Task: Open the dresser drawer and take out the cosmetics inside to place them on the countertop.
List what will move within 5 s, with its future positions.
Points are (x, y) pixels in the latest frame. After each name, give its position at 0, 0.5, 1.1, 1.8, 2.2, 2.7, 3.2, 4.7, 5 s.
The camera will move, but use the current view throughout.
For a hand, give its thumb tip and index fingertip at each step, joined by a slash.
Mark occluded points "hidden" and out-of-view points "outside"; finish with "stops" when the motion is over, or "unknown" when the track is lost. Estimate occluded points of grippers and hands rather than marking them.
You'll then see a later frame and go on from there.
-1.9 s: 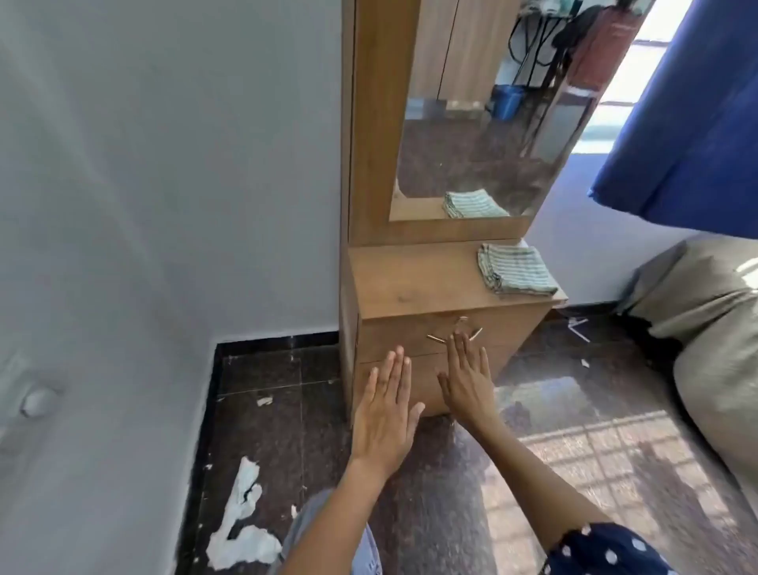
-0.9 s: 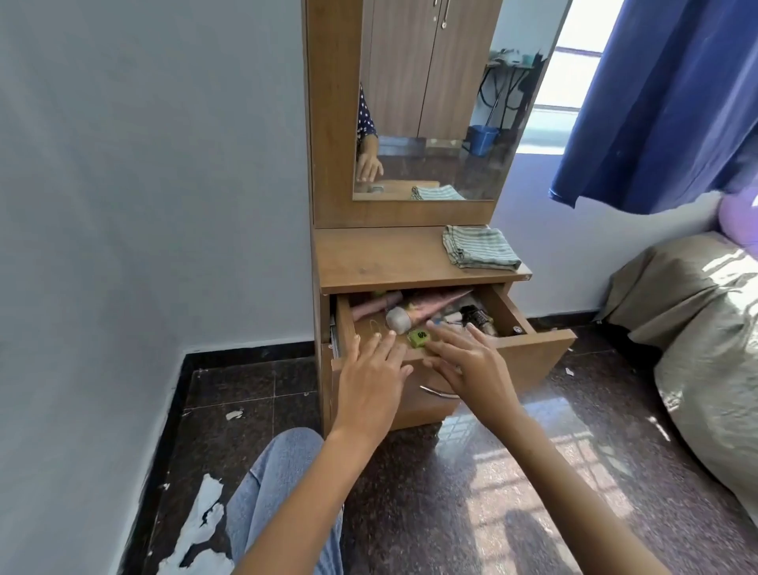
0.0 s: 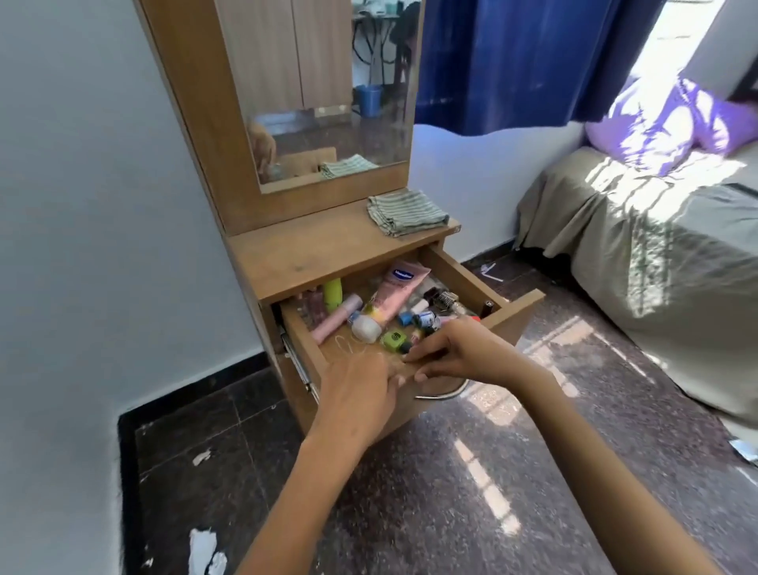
wooden dresser drawer: (409, 344) (419, 359) (415, 349) stops
clear perfume bottle with rose-gold cap: (301, 311) (301, 311) (301, 311) hidden hidden hidden (306, 289) (274, 211) (272, 208)
left hand: (402, 365)/(390, 373) (431, 392)/(408, 405) (373, 331)/(375, 323) (312, 326)/(303, 300) (322, 332)/(314, 312) (324, 319)/(322, 297) (316, 323)/(310, 298) (290, 226)/(272, 178) (294, 235)/(263, 185)
right hand: (416, 372)/(404, 358) (441, 404)/(426, 386) (384, 354)/(376, 337) (333, 313)/(330, 302) (344, 312)/(336, 301) (343, 322)/(335, 305) (337, 322)/(331, 313) (329, 294)/(318, 284) (329, 295)/(321, 285)

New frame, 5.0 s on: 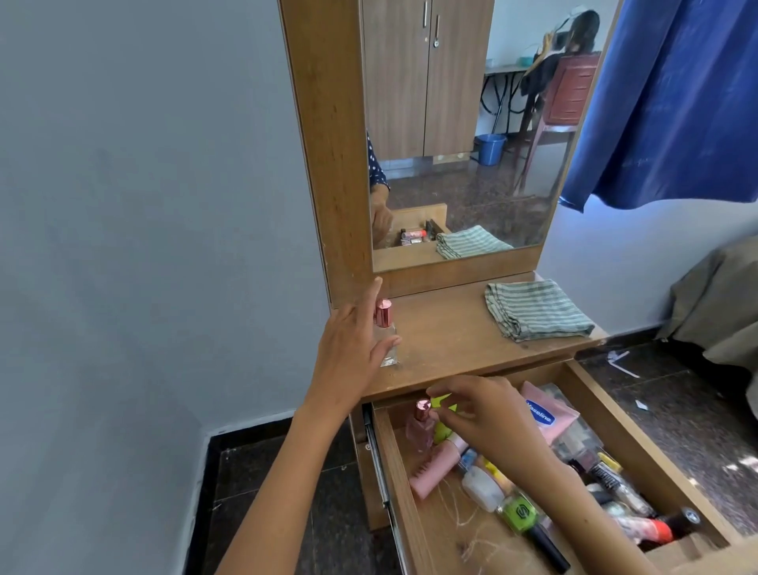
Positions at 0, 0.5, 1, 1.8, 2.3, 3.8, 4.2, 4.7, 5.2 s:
pink perfume bottle with rose-gold cap: (420, 427) (420, 427) (414, 446) (381, 366) (375, 350) stops
lime green roll-on bottle: (444, 416) (444, 416) (444, 416) (444, 416) (444, 416) (423, 336) (416, 334) stops
pink bottle with white cap: (438, 466) (438, 466) (438, 466) (438, 466) (438, 466) (438, 466) (438, 466) (462, 446) (473, 392)
left hand: (401, 330)/(378, 273) (415, 436)/(414, 395) (399, 446)/(405, 414) (385, 373)/(378, 349) (377, 356)/(366, 329) (424, 440)/(423, 430) (451, 457)/(437, 456) (450, 444)/(451, 448) (468, 416)/(450, 390)
right hand: (429, 411)/(421, 394) (431, 426)/(415, 396) (410, 446)/(415, 423) (433, 386)/(431, 361) (448, 415)/(446, 392) (413, 329)/(433, 310) (444, 382)/(448, 347) (488, 441)/(489, 437) (454, 392)/(467, 393)

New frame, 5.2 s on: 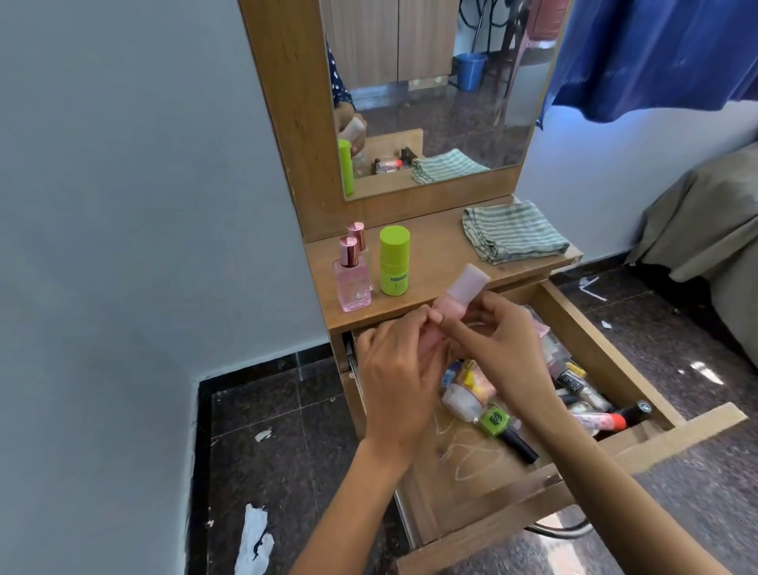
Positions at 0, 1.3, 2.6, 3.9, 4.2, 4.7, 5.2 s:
pink bottle with white cap: (451, 306) (421, 247) stops
pink Vaseline lotion tube: (483, 373) (483, 373) (491, 252) (464, 206) stops
small blue spray bottle: (450, 375) (450, 375) (450, 375) (450, 375) (468, 359) (410, 340) (328, 301)
left hand: (447, 334)/(429, 312) (445, 350)/(428, 309) (485, 303)/(462, 272) (456, 353)/(461, 335) (459, 367)/(454, 362) (424, 355)/(415, 334) (345, 313)/(333, 293)
right hand: (433, 312)/(446, 313) (464, 333)/(460, 317) (469, 304)/(490, 283) (498, 348)/(488, 337) (494, 373)/(487, 362) (461, 372)/(457, 358) (408, 382)/(407, 374)

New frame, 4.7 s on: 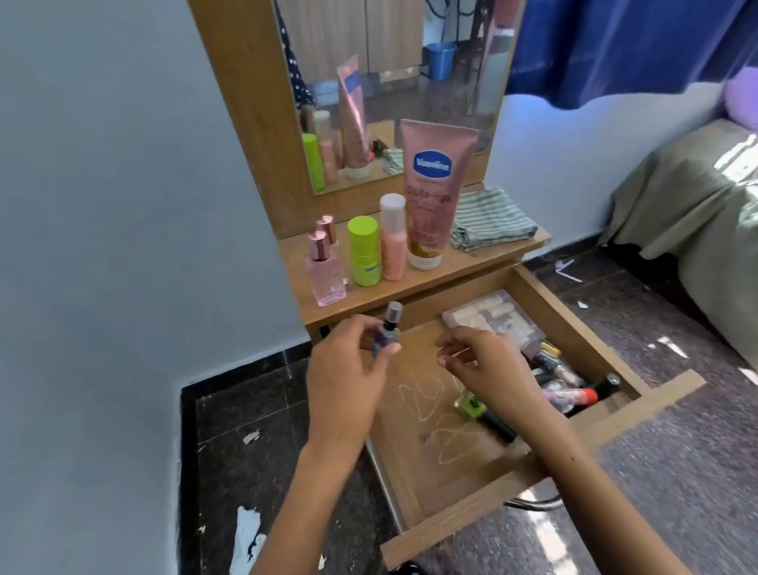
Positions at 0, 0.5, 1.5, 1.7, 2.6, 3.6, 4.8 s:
small blue spray bottle: (386, 331) (300, 297) (310, 285) stops
green nail polish with black cap: (481, 414) (481, 414) (481, 414) (481, 414) (374, 289) (368, 270) (367, 275)
left hand: (401, 344)/(390, 325) (320, 308)/(305, 289) (445, 378)/(448, 363) (475, 413)/(486, 384) (381, 307)/(382, 284) (375, 325)/(366, 284) (500, 382)/(513, 367)
right hand: (439, 359)/(435, 346) (388, 373)/(386, 365) (484, 364)/(470, 347) (498, 379)/(490, 364) (387, 314)/(385, 294) (374, 284)/(381, 271) (539, 359)/(521, 344)

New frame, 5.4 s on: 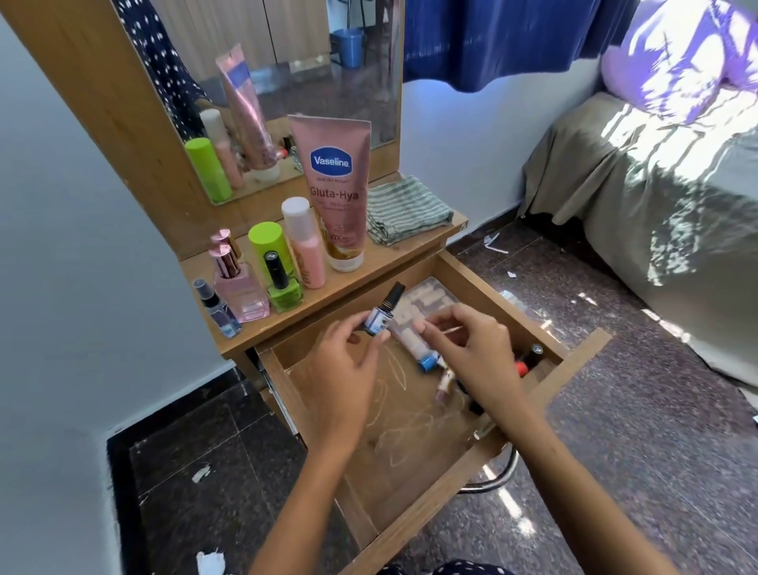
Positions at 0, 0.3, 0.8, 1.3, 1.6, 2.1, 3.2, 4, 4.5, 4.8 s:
clear nail polish with black cap: (381, 313) (354, 285) (334, 263) stops
dark nail polish with white cap: (448, 350) (448, 350) (448, 350) (448, 350) (448, 350) (444, 341) (348, 251) stops
yellow lip balm tube: (445, 384) (445, 384) (445, 384) (445, 384) (445, 384) (445, 384) (445, 384) (447, 369) (372, 338) (335, 266)
left hand: (388, 332)/(374, 308) (351, 311)/(336, 285) (367, 339)/(332, 294) (387, 344)/(379, 314) (452, 363)/(443, 349) (439, 331)/(427, 324) (379, 342)/(349, 294) (436, 371)/(428, 357) (375, 327)/(364, 316) (356, 356)/(325, 313)
right hand: (417, 323)/(426, 327) (339, 306)/(355, 285) (335, 281)/(346, 275) (427, 318)/(415, 312) (467, 334)/(449, 329) (455, 349)/(438, 335) (342, 266)/(360, 252) (449, 341)/(441, 332) (367, 353)/(371, 338) (329, 283)/(336, 268)

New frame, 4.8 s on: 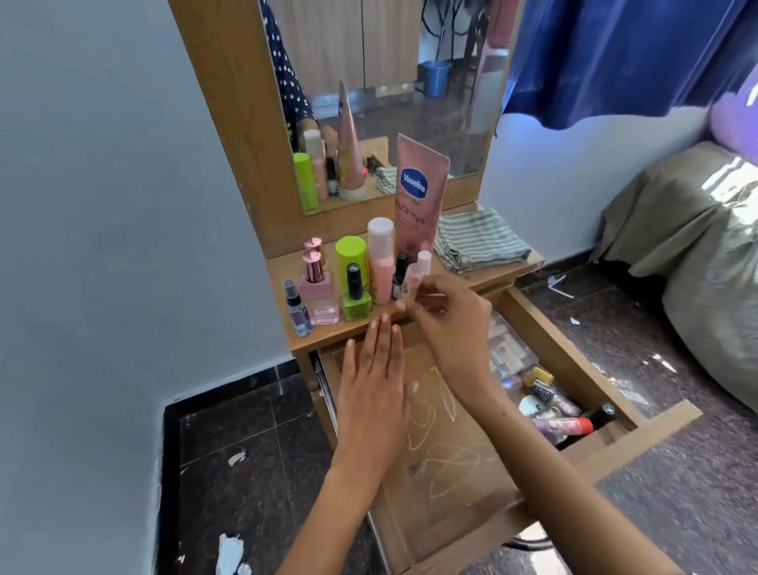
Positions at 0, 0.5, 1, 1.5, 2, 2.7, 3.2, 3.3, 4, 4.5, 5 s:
yellow lip balm tube: (411, 286) (392, 284) stops
blue lip balm tube: (509, 384) (509, 384) (509, 384) (509, 384) (514, 391) (364, 308) (325, 306) stops
small dark cosmetic bottle: hidden hidden hidden hidden hidden (515, 431) (515, 431) (515, 431) (520, 425) (524, 421) (465, 386)
left hand: (413, 377)/(389, 329) (410, 383)/(387, 328) (415, 375)/(389, 327) (482, 382)/(482, 376) (486, 387)/(488, 389) (356, 361)/(342, 335) (309, 334)/(301, 319) (303, 336)/(310, 330) (375, 359)/(372, 350) (532, 435)/(535, 404) (479, 388)/(484, 375)
right hand: (399, 301)/(408, 287) (387, 300)/(399, 296) (420, 322)/(424, 313) (526, 388)/(510, 376) (515, 376)/(510, 367) (356, 331)/(367, 322) (323, 324)/(330, 315) (321, 324)/(333, 316) (414, 386)/(406, 374) (571, 398)/(544, 385) (544, 412)/(528, 403)

